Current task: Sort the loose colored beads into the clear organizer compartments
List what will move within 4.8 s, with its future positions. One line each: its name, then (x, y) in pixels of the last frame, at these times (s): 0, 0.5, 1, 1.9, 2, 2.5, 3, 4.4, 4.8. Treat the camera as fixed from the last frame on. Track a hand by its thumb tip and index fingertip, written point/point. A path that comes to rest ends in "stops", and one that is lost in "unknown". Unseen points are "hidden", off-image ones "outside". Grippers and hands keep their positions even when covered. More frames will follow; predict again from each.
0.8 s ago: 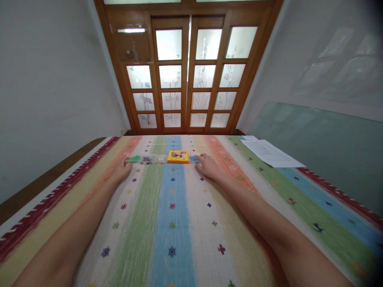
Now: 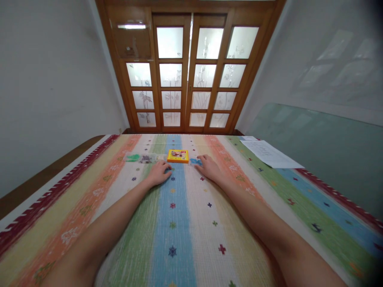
yellow plastic case with picture lid: (178, 155) (178, 155) (178, 155) (178, 155) (178, 155) (178, 155) (178, 155) (174, 156) (169, 158)
clear box for blue beads: (195, 161) (173, 167) (174, 166) (172, 164) (172, 164) (174, 164) (173, 164) (198, 159) (198, 159)
left hand: (171, 173)/(172, 170) (174, 172)/(174, 161) (174, 173)/(171, 156) (162, 167)/(174, 158) (161, 166)/(174, 159) (161, 165)/(173, 157) (174, 169)/(173, 157) (167, 166)/(163, 153) (166, 165)/(162, 149)
right hand: (196, 165)/(197, 158) (177, 172)/(175, 166) (180, 165)/(178, 164) (183, 171)/(175, 163) (183, 171)/(175, 164) (181, 171)/(175, 163) (178, 168)/(174, 159) (174, 165)/(175, 152) (172, 163)/(171, 151)

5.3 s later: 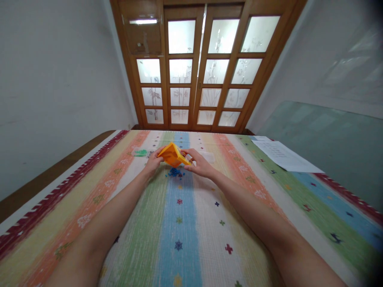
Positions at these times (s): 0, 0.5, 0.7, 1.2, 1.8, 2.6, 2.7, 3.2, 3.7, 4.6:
yellow plastic case with picture lid: (174, 155) (174, 156) (173, 155) (176, 154) (182, 163) (183, 153) (183, 153) (187, 153) stops
clear box for pale beads: hidden hidden hidden hidden hidden (168, 154) (168, 154) (166, 153) (174, 158) (178, 157)
left hand: (166, 159)/(169, 147) (165, 157)/(168, 149) (163, 155)/(166, 150) (169, 157)/(173, 145) (178, 159)/(180, 150) (161, 158)/(165, 156) (161, 158)/(165, 156) (161, 158)/(163, 156) (175, 161)/(173, 154) (170, 165)/(177, 154)
right hand: (184, 168)/(181, 151) (192, 176)/(184, 158) (192, 173)/(183, 158) (191, 164)/(187, 151) (181, 177)/(181, 154) (182, 159)/(180, 152) (180, 160)/(180, 153) (169, 158)/(169, 153) (178, 164)/(177, 159) (187, 160)/(184, 154)

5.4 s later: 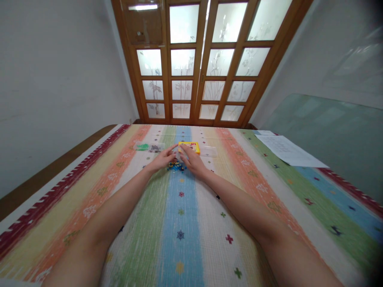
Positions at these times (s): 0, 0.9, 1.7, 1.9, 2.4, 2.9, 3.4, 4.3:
clear box for pale beads: (179, 155) (165, 148) hidden hidden hidden hidden hidden hidden
clear box for dark beads: (156, 148) (155, 149) (154, 149) (153, 150) (166, 148) (171, 150) (176, 150) (181, 149)
left hand: (178, 156)/(179, 145) (155, 152)/(157, 147) (148, 150)/(151, 147) (147, 148)/(150, 144) (166, 149)/(163, 139) (175, 153)/(171, 144) (173, 156)/(171, 140) (175, 152)/(176, 142)
right hand: (181, 157)/(179, 146) (174, 150)/(169, 147) (157, 154)/(156, 144) (155, 155)/(155, 146) (169, 152)/(168, 145) (177, 154)/(176, 152) (186, 151)/(185, 147) (188, 151)/(184, 145)

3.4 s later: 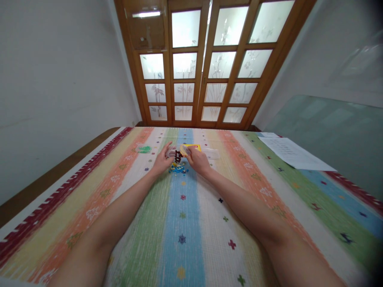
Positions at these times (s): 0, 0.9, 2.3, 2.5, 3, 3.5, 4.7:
clear box for dark beads: (178, 152) (183, 152) (159, 151) (161, 151) stops
left hand: (175, 159)/(173, 143) (177, 154)/(178, 145) (156, 150)/(152, 144) (158, 154)/(157, 148) (163, 156)/(166, 152) (167, 159)/(170, 152) (149, 150)/(150, 145)
right hand: (188, 154)/(187, 149) (190, 153)/(186, 147) (199, 154)/(199, 152) (199, 153)/(199, 152) (198, 154)/(198, 151) (197, 155)/(196, 152) (206, 151)/(206, 148)

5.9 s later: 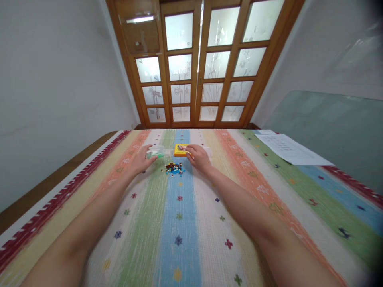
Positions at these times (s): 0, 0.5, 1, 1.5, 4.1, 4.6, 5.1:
yellow plastic case with picture lid: (182, 150) (182, 150) (182, 150) (182, 150) (176, 150) (166, 148) (166, 149)
clear box for blue beads: (207, 151) (207, 151) (207, 151) (207, 151) (192, 152) (181, 150) (184, 151)
clear box for pale beads: (168, 151) hidden hidden hidden (160, 151) (150, 149) (150, 149)
clear box for dark beads: (156, 150) (156, 150) (156, 150) (156, 150) (151, 148) (142, 147) (143, 147)
clear box for green beads: (154, 155) (175, 160) (175, 156) (178, 153) hidden hidden (136, 146)
left hand: (156, 157)/(152, 146) (178, 161)/(174, 150) (171, 163)/(171, 146) (167, 161)/(173, 148) unknown
right hand: (188, 153)/(185, 150) (181, 160)/(178, 158) (186, 156)/(182, 152) (189, 156)/(187, 154) (194, 154)/(195, 150) (186, 152)/(186, 147) (193, 158)/(190, 158)

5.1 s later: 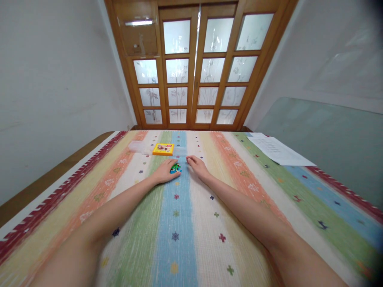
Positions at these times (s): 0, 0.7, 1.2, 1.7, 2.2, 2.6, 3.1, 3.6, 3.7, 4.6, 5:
pile of colored beads: (175, 168) (180, 164) (167, 164) (156, 163) (143, 167) (153, 164) (152, 164) (152, 164) (153, 163) (146, 168) (146, 168)
left hand: (180, 173)/(179, 162) (182, 164)/(181, 165) (169, 164)/(169, 166) (159, 163)/(158, 163) (168, 163)/(167, 165) (157, 165)/(157, 164) (157, 164)/(155, 163) (158, 163)/(154, 164) (157, 163)/(155, 164) (185, 180)/(184, 167) (184, 179)/(183, 165)
right hand: (189, 159)/(187, 158) (192, 156)/(190, 158) (192, 158)/(190, 160) (190, 159)/(189, 162) (190, 160)/(188, 163) (189, 161)/(187, 163) (189, 161)/(187, 164) (189, 161)/(187, 164) (189, 161)/(187, 164) (193, 180)/(193, 168) (192, 181)/(192, 168)

